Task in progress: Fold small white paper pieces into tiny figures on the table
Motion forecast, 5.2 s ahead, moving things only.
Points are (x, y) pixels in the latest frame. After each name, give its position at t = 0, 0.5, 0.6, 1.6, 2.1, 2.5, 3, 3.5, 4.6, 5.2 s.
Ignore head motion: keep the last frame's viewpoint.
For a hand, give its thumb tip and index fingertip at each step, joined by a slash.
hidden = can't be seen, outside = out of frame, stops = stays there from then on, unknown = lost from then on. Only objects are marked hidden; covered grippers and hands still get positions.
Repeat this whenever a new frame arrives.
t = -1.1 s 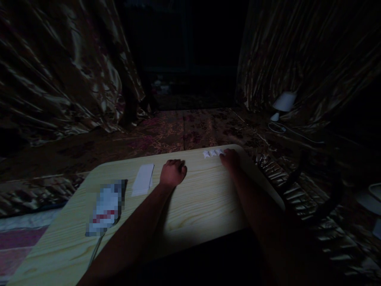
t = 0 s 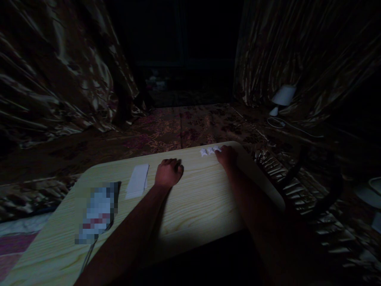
left hand: (181, 166)/(182, 161) (182, 167)/(182, 161) (181, 166)/(182, 161) (181, 167)/(182, 162) (181, 167)/(182, 162) (181, 166)/(182, 161) (181, 166)/(182, 161) (181, 166)/(182, 161) (176, 175)/(176, 172) (147, 178)/(138, 180)
right hand: (217, 151)/(222, 151) (216, 151)/(222, 151) (217, 151)/(222, 151) (215, 149)/(220, 150) (216, 149)/(220, 150) (215, 149)/(220, 150) (216, 149)/(220, 150) (216, 148)/(220, 149) (199, 165)/(199, 161) (191, 173)/(191, 171)

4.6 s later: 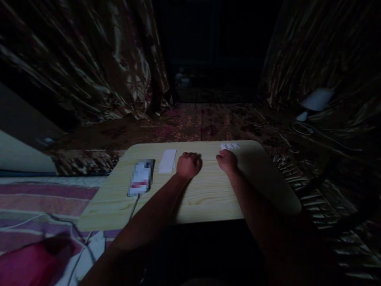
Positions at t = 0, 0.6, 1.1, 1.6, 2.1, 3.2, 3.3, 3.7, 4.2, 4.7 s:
white paper slip: (168, 160) (168, 160) (169, 155) (169, 153) (168, 153) (173, 154) (174, 154) (177, 157) (179, 157) (179, 151)
left hand: (199, 160)/(199, 158) (175, 159)/(168, 160) (175, 159)/(169, 160) (174, 158)/(169, 161) (169, 159)/(170, 157) (174, 159)/(166, 158) unknown
right hand: (219, 156)/(219, 153) (211, 161)/(211, 160) stops

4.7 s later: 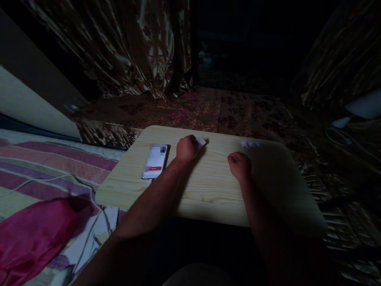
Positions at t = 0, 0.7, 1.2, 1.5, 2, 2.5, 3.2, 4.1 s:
white paper slip: (199, 141) (215, 150) (218, 155) (220, 153) (221, 155) (214, 158) (210, 157) (211, 158)
left hand: (197, 144)/(196, 143) (218, 144)/(217, 144) (215, 145)/(215, 141) (216, 145)/(215, 141) stops
right hand: (230, 157)/(228, 158) (220, 144)/(220, 145) (222, 148)/(222, 147) (221, 148)/(220, 148) (221, 148)/(219, 144) (218, 149)/(216, 147) (215, 150)/(216, 147) (215, 149)/(217, 145)

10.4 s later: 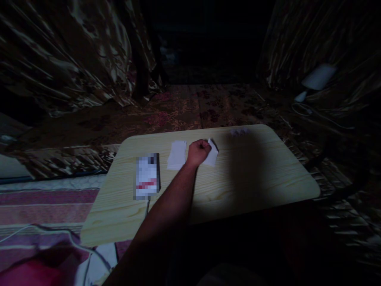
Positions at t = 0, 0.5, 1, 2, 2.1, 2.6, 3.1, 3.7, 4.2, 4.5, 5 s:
white paper slip: (211, 154) (212, 155) (211, 151) (211, 148) (210, 148) (211, 150) (209, 145) stops
left hand: (211, 147)/(209, 149) (210, 147)/(209, 148) (209, 144)/(207, 145) (204, 138)/(204, 141) (204, 138)/(203, 141) (209, 140)/(207, 143) (215, 144)/(207, 135) (211, 142)/(209, 138) stops

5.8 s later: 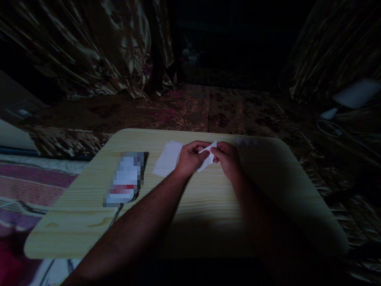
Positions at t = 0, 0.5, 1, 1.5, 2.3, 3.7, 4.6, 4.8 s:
right hand: (211, 148)/(212, 150) (212, 147)/(213, 151) (212, 147)/(213, 152) (214, 145)/(217, 151) (217, 143)/(218, 149) (214, 145)/(215, 150) (210, 147)/(211, 153) (209, 148)/(210, 154)

